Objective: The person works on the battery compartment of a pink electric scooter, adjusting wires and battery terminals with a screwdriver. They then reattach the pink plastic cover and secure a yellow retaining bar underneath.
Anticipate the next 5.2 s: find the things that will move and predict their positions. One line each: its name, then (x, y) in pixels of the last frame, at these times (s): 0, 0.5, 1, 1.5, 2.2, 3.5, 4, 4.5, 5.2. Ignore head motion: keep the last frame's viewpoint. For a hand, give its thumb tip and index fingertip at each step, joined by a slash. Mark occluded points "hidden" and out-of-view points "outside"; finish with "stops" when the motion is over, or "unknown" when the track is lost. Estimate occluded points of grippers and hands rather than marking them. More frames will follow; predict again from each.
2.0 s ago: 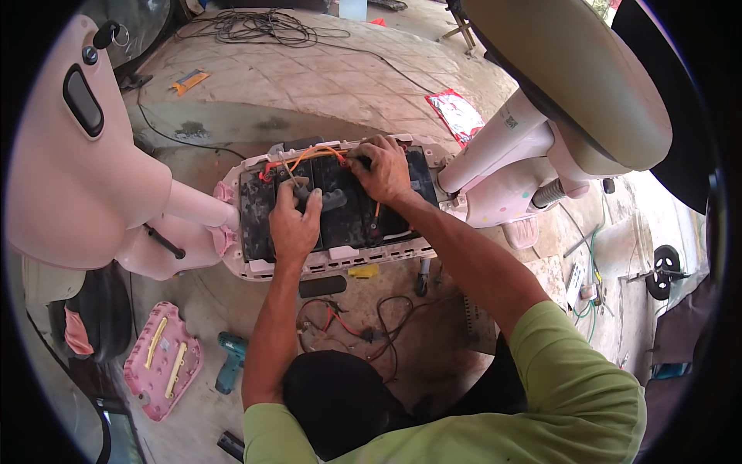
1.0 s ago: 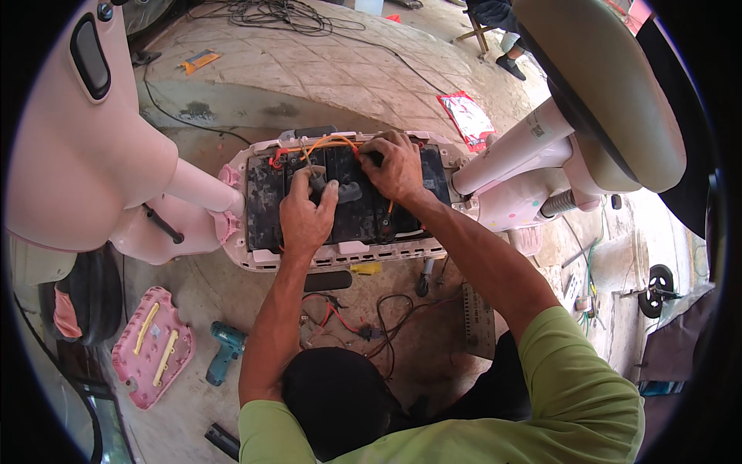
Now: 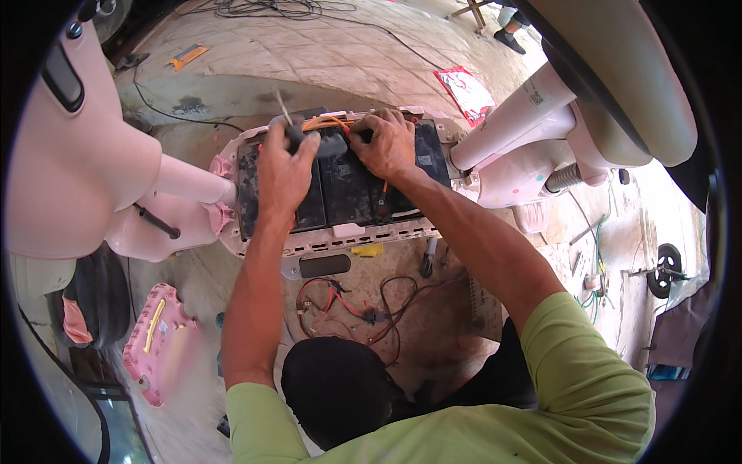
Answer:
dark gray electric screwdriver: (304, 138) (342, 103) (336, 98) (323, 83) (335, 85) (304, 105) (300, 159) (304, 162) (309, 164)
left hand: (314, 134)/(299, 123) (348, 109)/(337, 89) (344, 99)/(330, 87) (337, 82)/(320, 70) (342, 80)/(327, 75) (316, 102)/(301, 94) (311, 158)/(300, 148) (313, 159)/(301, 147) (319, 158)/(306, 149)

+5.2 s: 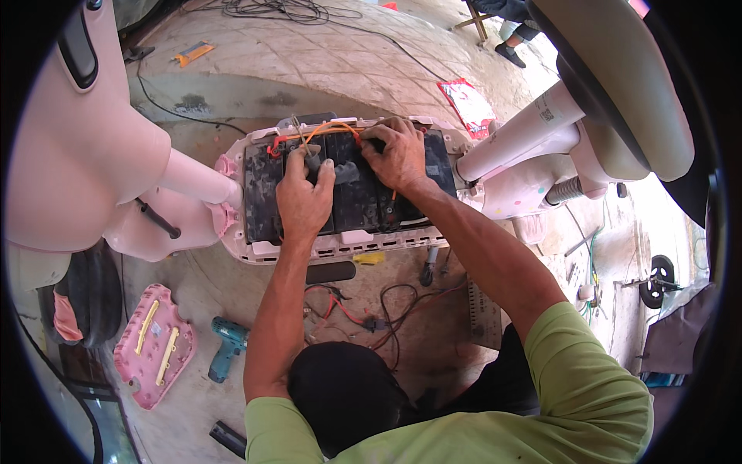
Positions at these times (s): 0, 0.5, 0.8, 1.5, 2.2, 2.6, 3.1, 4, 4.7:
dark gray electric screwdriver: (318, 168) (317, 167) (318, 166) (340, 116) (343, 113) (348, 112) (336, 100) (327, 186) (337, 186)
left hand: (329, 163)/(315, 153) (327, 164)/(313, 153) (327, 161)/(314, 151) (350, 118)/(337, 102) (348, 115)/(337, 104) (352, 109)/(341, 96) (349, 102)/(338, 88) (339, 181)/(329, 169) (345, 187)/(333, 172)
right hand: (365, 146)/(367, 136) (363, 145)/(358, 137) (364, 142)/(365, 139) (361, 147)/(366, 138) (358, 148)/(365, 141) (359, 147)/(365, 140) (357, 150)/(366, 141) (365, 146)/(369, 139) (423, 137)/(428, 128)

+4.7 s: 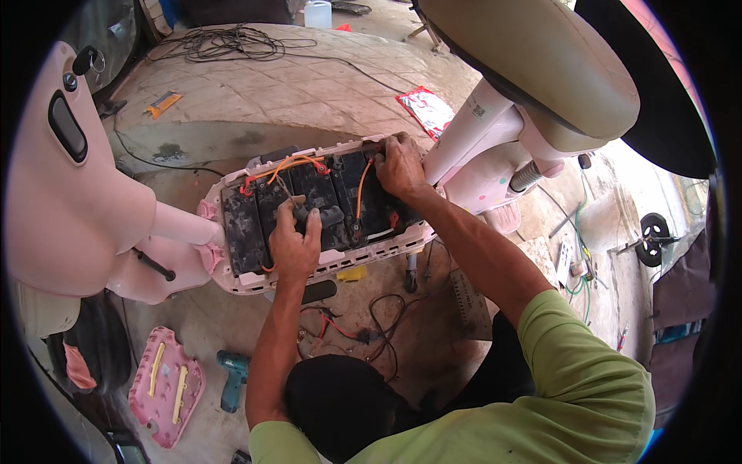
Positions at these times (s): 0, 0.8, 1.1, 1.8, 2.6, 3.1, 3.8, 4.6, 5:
dark gray electric screwdriver: (306, 215) (309, 217) (305, 217) (301, 220) (295, 223) (312, 222) (293, 301) (284, 354) (284, 354)
left hand: (313, 214)/(300, 202) (315, 214)/(301, 202) (311, 213)/(299, 201) (308, 218)/(299, 206) (307, 216)/(297, 203) (320, 219)/(305, 206) (294, 293)/(289, 282) (254, 267)/(245, 255) (254, 203)/(241, 193)
right hand: (380, 155)/(384, 146) (377, 160)/(375, 158) (377, 175)/(372, 160) (370, 176)/(367, 160) (366, 181)/(364, 157) (377, 179)/(373, 156) stops

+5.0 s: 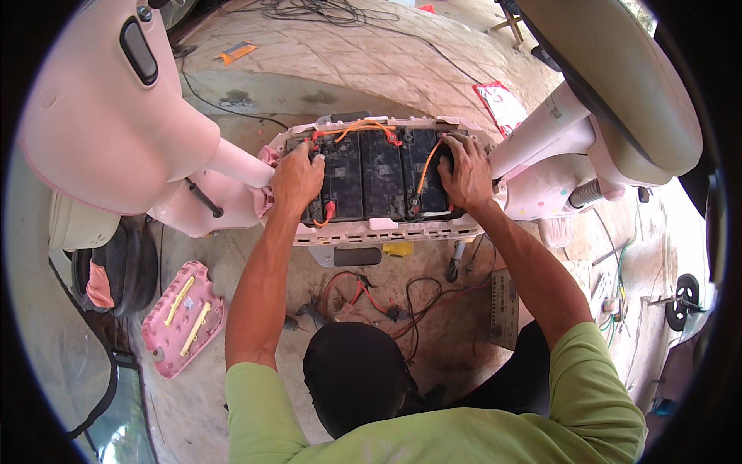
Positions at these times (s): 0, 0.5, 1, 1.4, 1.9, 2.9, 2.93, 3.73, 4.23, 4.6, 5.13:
left hand: (318, 157)/(306, 146) (326, 156)/(322, 140) (321, 159)/(325, 139) (321, 155)/(319, 142) (318, 149)/(319, 141) (320, 141)/(315, 135) (320, 142)/(316, 136) (322, 144)/(320, 137) (323, 143)/(318, 137) (300, 213)/(298, 203) (303, 321)/(296, 315)
right hand: (445, 161)/(447, 136) (444, 161)/(447, 136) (444, 160)/(448, 135) (441, 160)/(446, 137) (443, 160)/(447, 137) (444, 161)/(449, 139) (443, 161)/(448, 139) (370, 160)/(360, 138) (343, 153)/(332, 136) (343, 154)/(333, 138) (346, 147)/(335, 133)

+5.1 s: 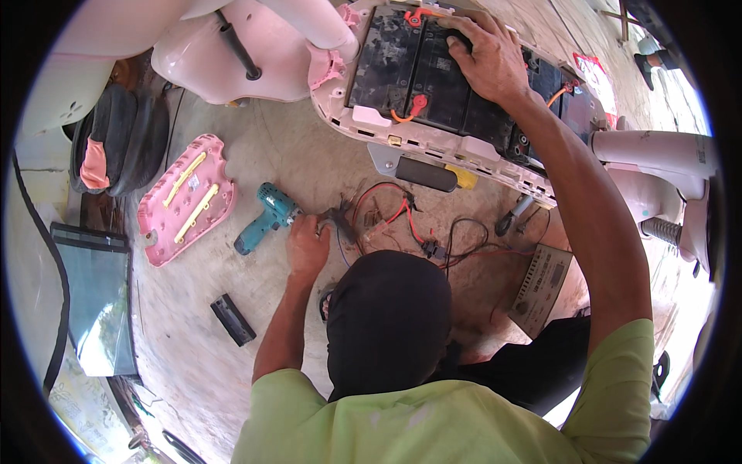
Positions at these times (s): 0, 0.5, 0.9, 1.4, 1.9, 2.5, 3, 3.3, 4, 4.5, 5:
dark gray electric screwdriver: (336, 217) (345, 215) (337, 225) outside outside outside outside (423, 55) (291, 228) stops
pink plastic cover: (187, 198) (187, 198) (187, 198) (187, 198) (187, 198) (187, 198) (187, 198) (187, 198) (187, 198) (179, 205) (231, 220)
left hand: (324, 227)/(318, 218) (351, 224)/(338, 202) (346, 226)/(335, 218) outside (437, 0)/outside outside outside (412, 75)/(389, 65) (297, 218)/(288, 213) (235, 218)/(231, 209) (308, 235)/(302, 218)
right hand: (454, 40)/(445, 19) (454, 43)/(446, 22) (453, 46)/(446, 24) (450, 49)/(442, 24) (450, 40)/(451, 23) (444, 33)/(446, 22) (450, 36)/(451, 26) (456, 36)/(454, 22) (466, 34)/(460, 19) stops

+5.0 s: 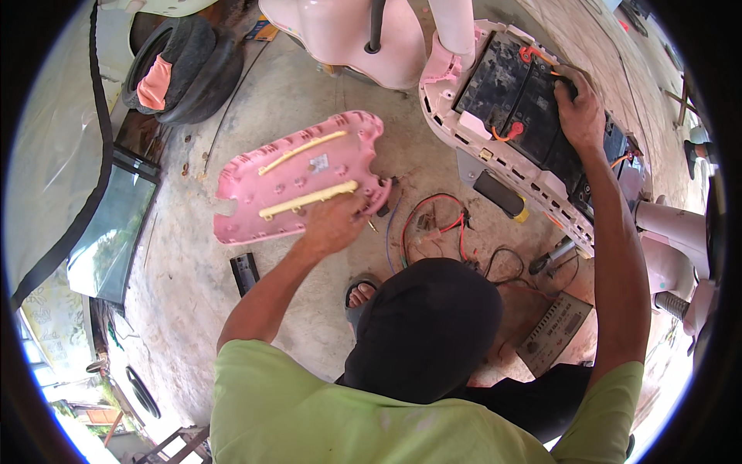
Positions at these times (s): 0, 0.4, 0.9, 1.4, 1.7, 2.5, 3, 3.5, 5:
pink plastic cover: (301, 177) (320, 187) stops
thick yellow plastic bar: (308, 200) (330, 212) (322, 159) (323, 164) (282, 138) (337, 215) (274, 200) (294, 201) (336, 257)
thin yellow plastic bar: (301, 150) (301, 150) (301, 150) (324, 162) (278, 141) (339, 212) (300, 164) (313, 167) (335, 256)
left hand: (363, 219)/(362, 201) (343, 209)/(338, 195) (312, 189)/(310, 180) (308, 177)/(307, 164) (274, 168)/(269, 162) (330, 227)/(325, 218) (293, 199)/(298, 186) (303, 182)/(315, 175) (331, 268)/(331, 244)

